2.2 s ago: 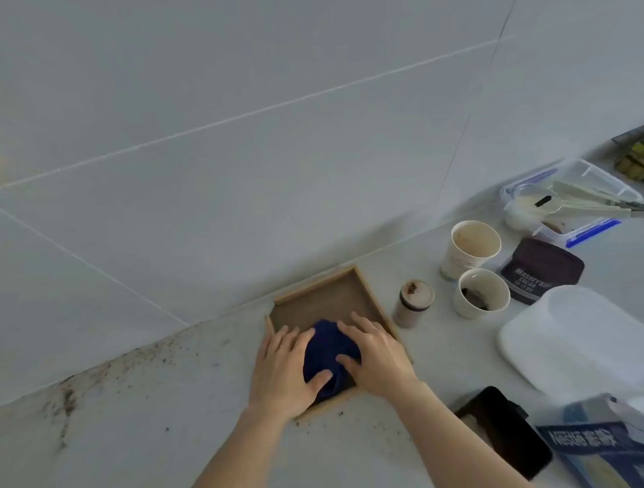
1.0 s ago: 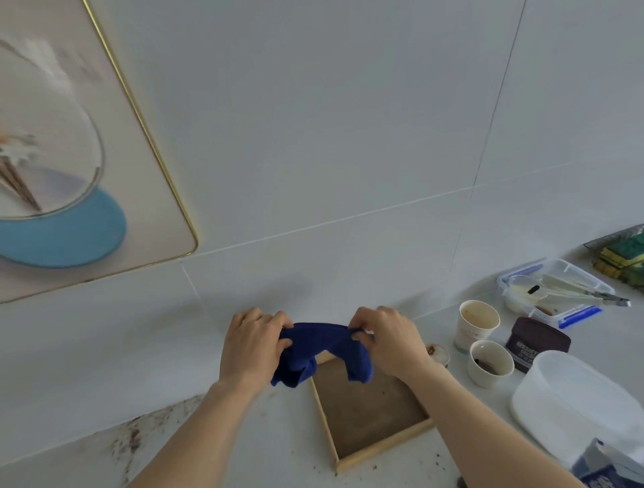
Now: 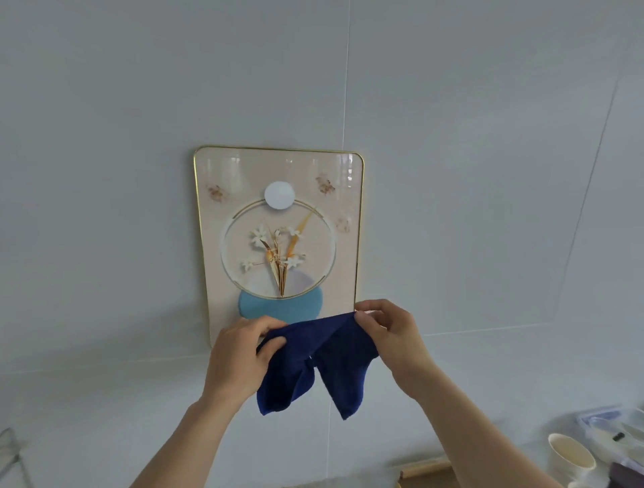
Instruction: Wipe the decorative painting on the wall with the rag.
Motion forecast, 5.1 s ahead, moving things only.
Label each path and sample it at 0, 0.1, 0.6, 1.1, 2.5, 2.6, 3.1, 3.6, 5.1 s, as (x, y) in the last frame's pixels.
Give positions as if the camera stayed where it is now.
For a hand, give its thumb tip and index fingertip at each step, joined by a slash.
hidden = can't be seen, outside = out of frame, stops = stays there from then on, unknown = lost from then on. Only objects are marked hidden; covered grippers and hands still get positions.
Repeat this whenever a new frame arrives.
dark blue rag: (317, 357) (314, 339) (331, 330) (357, 218) (347, 248) (349, 255) (353, 325) (329, 207) (338, 240)
left hand: (278, 336)/(285, 328) (286, 320)/(291, 309) (326, 284)/(338, 275) (311, 247)/(301, 214) (310, 242)/(299, 209) (310, 242)/(300, 209) (312, 245)/(300, 210) (311, 244)/(299, 210) (309, 246)/(293, 213)
right hand: (361, 315)/(355, 313) (359, 294)/(354, 295) (336, 284)/(331, 277) (356, 213)/(365, 183) (347, 242)/(335, 226) (353, 252)/(337, 233) (363, 302)/(351, 284) (333, 179)/(334, 152) (338, 227)/(327, 214)

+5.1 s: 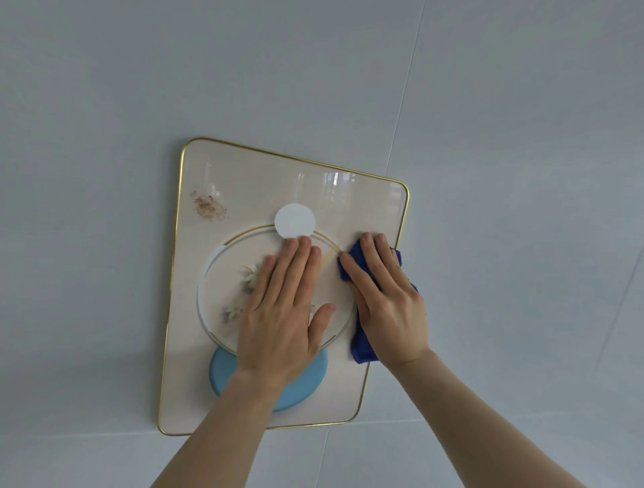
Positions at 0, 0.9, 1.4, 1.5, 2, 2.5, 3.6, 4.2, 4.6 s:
dark blue rag: (366, 294) (309, 279) (229, 242) (228, 242) (209, 246) (203, 249) (245, 336) (270, 377) (308, 402)
left hand: (325, 297)/(309, 248) (182, 260)/(147, 212) (176, 257)/(163, 213) (177, 257)/(167, 213) (176, 260)/(161, 216) (174, 260)/(157, 216) (180, 262)/(164, 218) (181, 262)/(162, 217) (185, 264)/(162, 218)
right hand: (365, 275)/(352, 254) (314, 225)/(329, 193) (234, 200)/(231, 166) (232, 198)/(230, 163) (195, 200)/(192, 169) (189, 207)/(187, 181) (242, 321)/(223, 298) (273, 362)/(253, 340) (323, 427)/(291, 374)

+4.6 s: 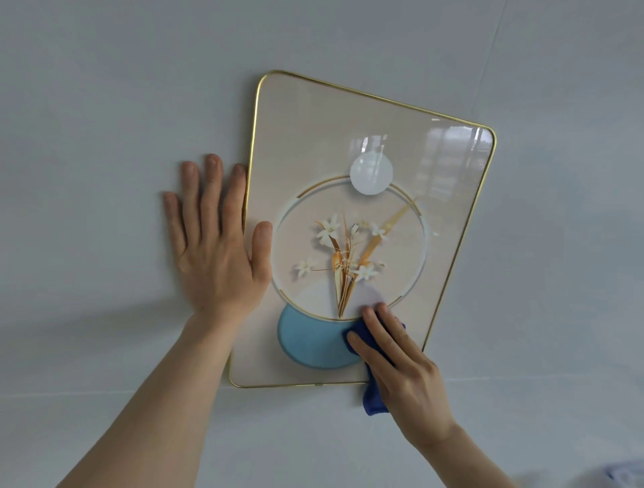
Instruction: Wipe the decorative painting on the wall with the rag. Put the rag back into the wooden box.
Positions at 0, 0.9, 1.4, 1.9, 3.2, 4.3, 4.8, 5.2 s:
dark blue rag: (372, 360) outside (441, 449) (355, 374) (442, 434) outside outside outside
left hand: (259, 218)/(230, 168) (381, 429)/(385, 382) (360, 373)/(346, 316) (336, 311)/(348, 268) (340, 314)/(348, 271) outside/(527, 482) outside outside
right hand: (385, 385)/(356, 333) (434, 436)/(449, 410) (444, 410)/(456, 370) (356, 381)/(349, 351) (446, 408)/(442, 393) outside outside outside

